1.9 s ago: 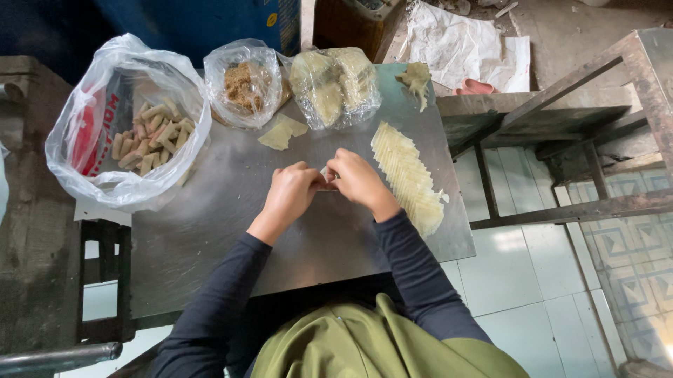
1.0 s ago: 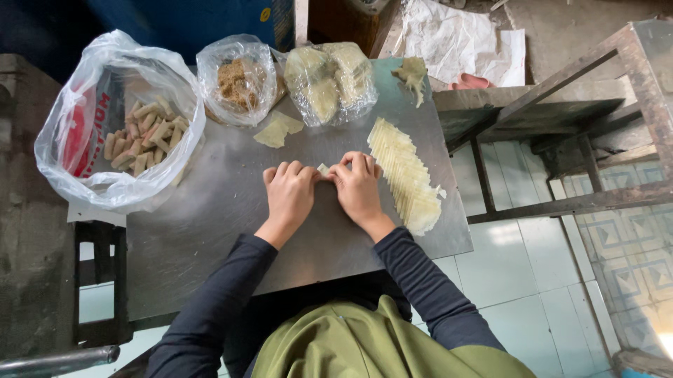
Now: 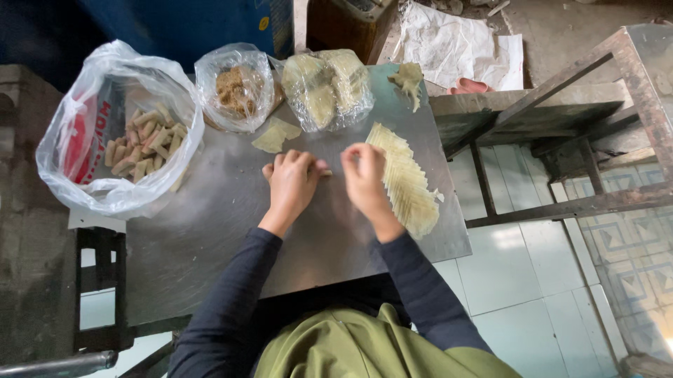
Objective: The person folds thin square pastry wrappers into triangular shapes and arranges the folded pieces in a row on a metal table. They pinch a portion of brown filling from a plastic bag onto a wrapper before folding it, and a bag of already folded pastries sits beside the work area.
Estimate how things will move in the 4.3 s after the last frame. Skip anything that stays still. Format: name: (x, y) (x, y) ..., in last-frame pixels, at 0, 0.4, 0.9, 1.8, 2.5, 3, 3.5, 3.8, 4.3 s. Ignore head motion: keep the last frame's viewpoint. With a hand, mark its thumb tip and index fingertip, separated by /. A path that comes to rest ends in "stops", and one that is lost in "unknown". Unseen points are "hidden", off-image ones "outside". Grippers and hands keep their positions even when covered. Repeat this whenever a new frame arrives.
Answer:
pale wedge-shaped pastry wrapper: hidden hidden hidden (463, 214) (305, 209) (299, 209) (289, 210) (287, 216) (287, 219)
pale wedge-shaped pastry wrapper: hidden hidden hidden (480, 208) (338, 187) (320, 191) (299, 195) (285, 197) (285, 197)
small clear plastic spoon: hidden hidden hidden hidden hidden hidden (250, 94) (243, 95) (231, 98)
left hand: (322, 169)/(312, 166) (186, 139)/(182, 144) (350, 210)/(359, 204) (415, 224)/(411, 225) (284, 214)/(281, 207) (282, 213)/(278, 208) (273, 216)/(269, 211) (275, 227)/(270, 221) (276, 231)/(270, 222)
right hand: (348, 158)/(351, 154) (447, 230)/(426, 224) (425, 239)/(432, 225) (486, 206)/(484, 204) (341, 196)/(345, 193) (237, 122)/(251, 113) (261, 96)/(264, 95) (243, 109)/(250, 90) (244, 107)/(234, 98)

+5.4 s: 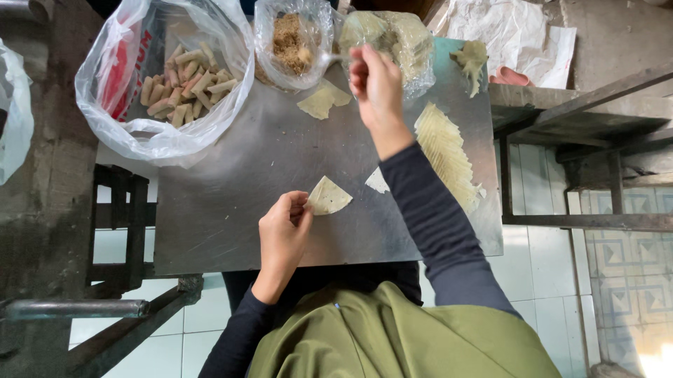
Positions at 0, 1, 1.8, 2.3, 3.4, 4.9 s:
small clear plastic spoon: (335, 58) (343, 208) hidden hidden hidden hidden
left hand: (309, 206)/(304, 194) (309, 208)/(305, 195) (320, 208)/(318, 203) (321, 207)/(319, 204) (313, 215)/(319, 204) (319, 192)/(316, 192)
right hand: (367, 47)/(356, 55) (372, 226)/(361, 219) (333, 145)/(336, 126) (346, 204)/(350, 199) (334, 213)/(326, 198) (330, 190)/(336, 187)

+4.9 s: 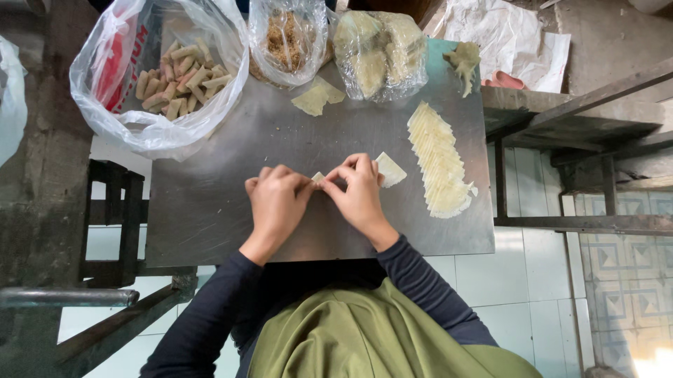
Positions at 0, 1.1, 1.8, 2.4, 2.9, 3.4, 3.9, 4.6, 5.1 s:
pale wedge-shaped pastry wrapper: (318, 182) (330, 164) hidden hidden hidden hidden hidden hidden hidden
pale wedge-shaped pastry wrapper: (390, 170) (379, 171) (321, 155) (324, 168) (320, 170) stops
small clear plastic spoon: hidden hidden hidden hidden (281, 20) (287, 25) (292, 29) (339, 154) (329, 170)
left hand: (311, 186)/(308, 186) (333, 172)/(327, 157) (261, 122)/(257, 121) (318, 173)/(309, 154) (309, 180)/(300, 163) (310, 181)/(301, 166) (307, 180)/(299, 165) (301, 176)/(292, 161) (298, 172)/(288, 158)
right hand: (322, 185)/(328, 182) (371, 184)/(382, 175) (300, 58)/(304, 52) (308, 31)/(305, 23) (281, 18)/(280, 6) outside (301, 13)/(291, 14) (374, 144)/(363, 145) (358, 168)/(350, 170)

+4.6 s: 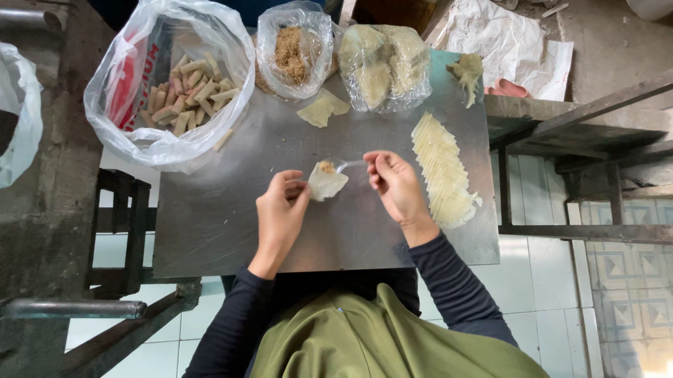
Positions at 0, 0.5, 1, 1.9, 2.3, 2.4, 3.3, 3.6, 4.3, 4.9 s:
pale wedge-shaped pastry wrapper: (326, 182) (323, 182) (326, 182) (324, 178) (319, 175) (319, 175) (319, 176) (319, 175) (319, 173) (317, 157)
small clear plastic spoon: (344, 165) (335, 181) (352, 142) hidden hidden hidden hidden hidden hidden hidden
left hand: (306, 187)/(298, 173) (304, 184)/(294, 169) (300, 188)/(300, 171) (318, 192)/(319, 186) (314, 201)/(317, 190) (313, 199)/(316, 190) (315, 187)/(311, 189) (313, 182)/(310, 179) (311, 181)/(310, 178) (321, 154)/(312, 149)
right hand: (379, 155)/(368, 156) (363, 179)/(355, 181) (381, 150)/(371, 148) (341, 182)/(344, 179) (327, 191)/(325, 178) (326, 192)/(322, 179) (326, 186)/(328, 181) (323, 181)/(330, 175) (325, 177)/(329, 170) (356, 133)/(364, 131)

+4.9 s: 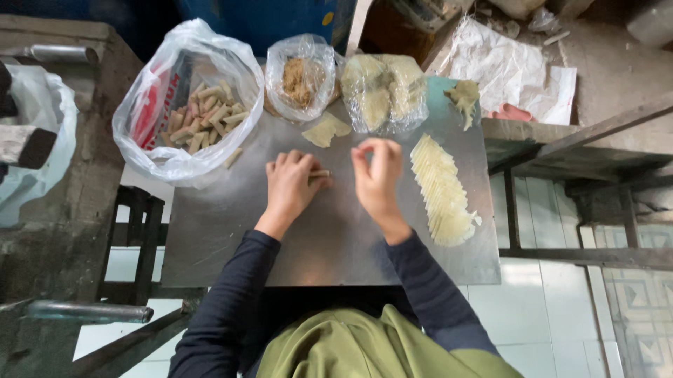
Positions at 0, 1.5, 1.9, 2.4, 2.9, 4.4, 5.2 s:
pale wedge-shaped pastry wrapper: hidden (481, 206) (362, 176) (343, 199) (334, 200) (340, 199) (342, 202)
small clear plastic spoon: hidden hidden hidden hidden hidden (315, 79) (354, 200)
left hand: (323, 171)/(314, 166) (438, 236)/(446, 232) (348, 180)/(357, 180) (333, 195)/(328, 194) (330, 197)/(323, 196) (323, 200)/(320, 192) (324, 204)/(321, 195)
right hand: (355, 152)/(362, 150) (496, 198)/(490, 196) (379, 176)/(379, 171) (296, 76)/(309, 77) (295, 65)/(304, 72) (324, 79)/(321, 74) (371, 202)/(363, 195)

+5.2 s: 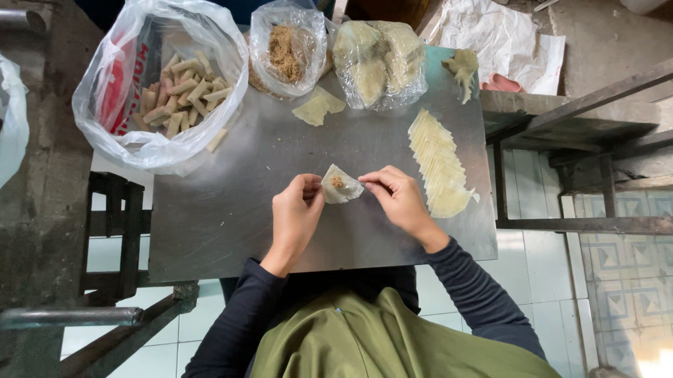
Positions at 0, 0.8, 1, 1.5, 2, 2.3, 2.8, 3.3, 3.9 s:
small clear plastic spoon: (352, 184) (369, 177) hidden hidden hidden hidden hidden hidden hidden
left hand: (321, 189)/(317, 179) (320, 187)/(319, 177) (318, 189)/(320, 178) (332, 192)/(329, 182) (337, 195)/(335, 192) (330, 205)/(335, 194) (332, 184)/(330, 184) (336, 190)/(332, 189) (337, 184)/(329, 184)
right hand: (370, 185)/(362, 178) (398, 189)/(385, 176) (370, 101)/(369, 96) (362, 177)/(366, 163) (354, 194)/(356, 187) (347, 201)/(343, 187) (342, 183)/(343, 178) (344, 186)/(350, 179) (344, 181)/(349, 178)

